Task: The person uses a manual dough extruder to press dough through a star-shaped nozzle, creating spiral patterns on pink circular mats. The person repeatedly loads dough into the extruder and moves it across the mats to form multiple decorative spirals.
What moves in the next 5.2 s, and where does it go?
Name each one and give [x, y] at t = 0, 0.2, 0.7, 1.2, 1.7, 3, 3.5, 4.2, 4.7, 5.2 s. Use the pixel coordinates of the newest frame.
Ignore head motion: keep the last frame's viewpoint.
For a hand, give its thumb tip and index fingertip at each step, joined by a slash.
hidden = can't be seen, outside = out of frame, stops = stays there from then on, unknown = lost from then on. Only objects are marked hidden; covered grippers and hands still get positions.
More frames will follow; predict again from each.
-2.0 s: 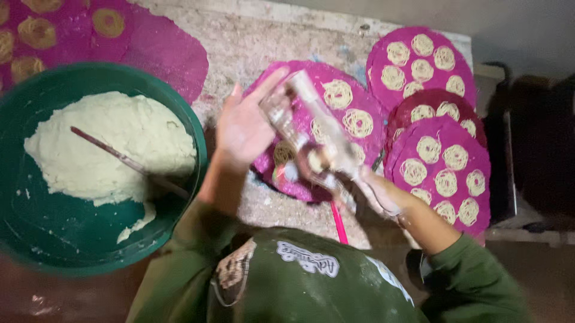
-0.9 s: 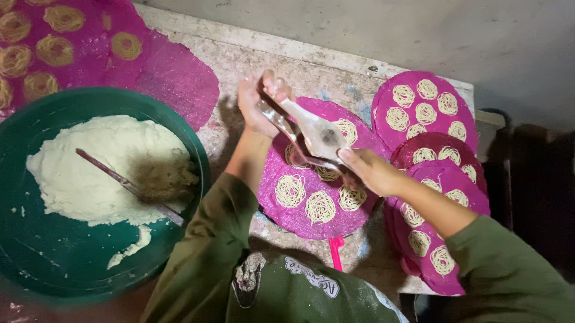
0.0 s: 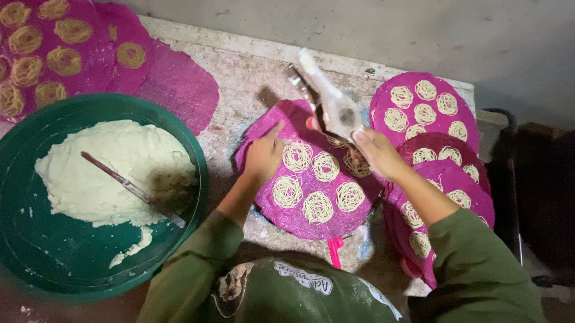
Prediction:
manual dough extruder: [336, 112] [354, 113] [369, 120] [337, 124] [332, 107] [367, 93] [422, 205] [318, 243] [303, 235] [306, 231]
pink circular mat with dough spirals: [311, 170] [311, 171] [312, 171] [316, 172] [316, 172] [315, 171] [312, 172] [319, 180] stops
left hand: [279, 139]/[282, 122] [287, 151]/[297, 135] [291, 149]/[300, 140] [273, 55]/[303, 61] [268, 54]/[285, 69] [268, 106]/[268, 97] [256, 151]/[253, 143] [253, 189]/[284, 178] [228, 165]/[248, 186] [233, 165]/[251, 185]
right hand: [356, 134]/[352, 148] [377, 131]/[363, 143] [393, 143]/[372, 156] [369, 130]/[360, 159] [356, 115]/[359, 136] [385, 119]/[376, 133] [428, 237]/[404, 222] [358, 251]/[347, 276] [327, 246]/[331, 249] [332, 243]/[335, 248]

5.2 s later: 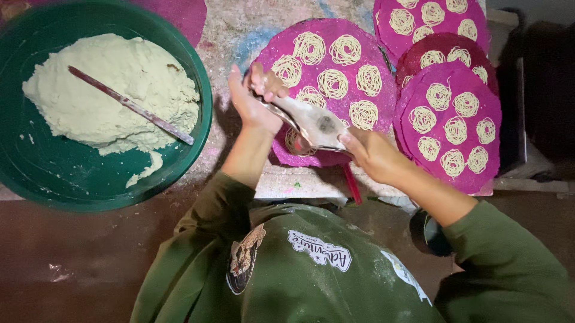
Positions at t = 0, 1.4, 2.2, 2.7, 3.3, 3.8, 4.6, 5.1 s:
manual dough extruder: [315, 128] [154, 228] [78, 121] [22, 130] [22, 112] [43, 101] [70, 93] [52, 74]
small piece of dough: [147, 170] [147, 170] [147, 170] [117, 146] [50, 95] outside [14, 111] [15, 90]
left hand: [231, 65]/[253, 84] [232, 226]/[246, 210] [83, 158]/[94, 146] [47, 131]/[13, 116] [48, 121]/[17, 105] [77, 110]/[43, 74] [85, 135]/[91, 116] [83, 105]/[71, 76]
right hand: [343, 134]/[345, 145] [226, 211]/[221, 159] [79, 73]/[44, 44] [153, 167]/[151, 167] [105, 112]/[91, 94] [18, 122]/outside [63, 35]/outside [108, 16]/[84, 8]

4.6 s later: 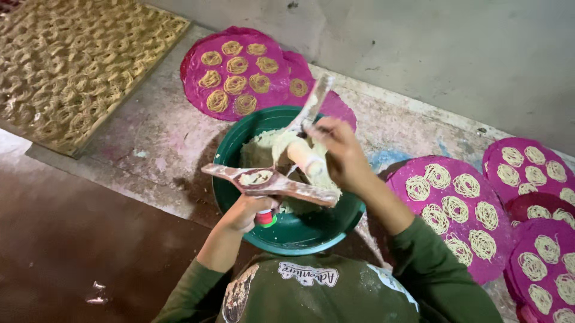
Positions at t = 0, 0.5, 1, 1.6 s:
manual dough extruder: [277, 172] [274, 159] [290, 168] [274, 163]
small piece of dough: [255, 178] [263, 166] [296, 177] [279, 167]
left hand: [272, 203]/[279, 190] [284, 183]/[280, 162] [307, 191]/[281, 141] [294, 177]/[263, 134]
right hand: [326, 150]/[309, 127] [335, 140]/[321, 132] [312, 150]/[315, 126] [308, 152]/[298, 138]

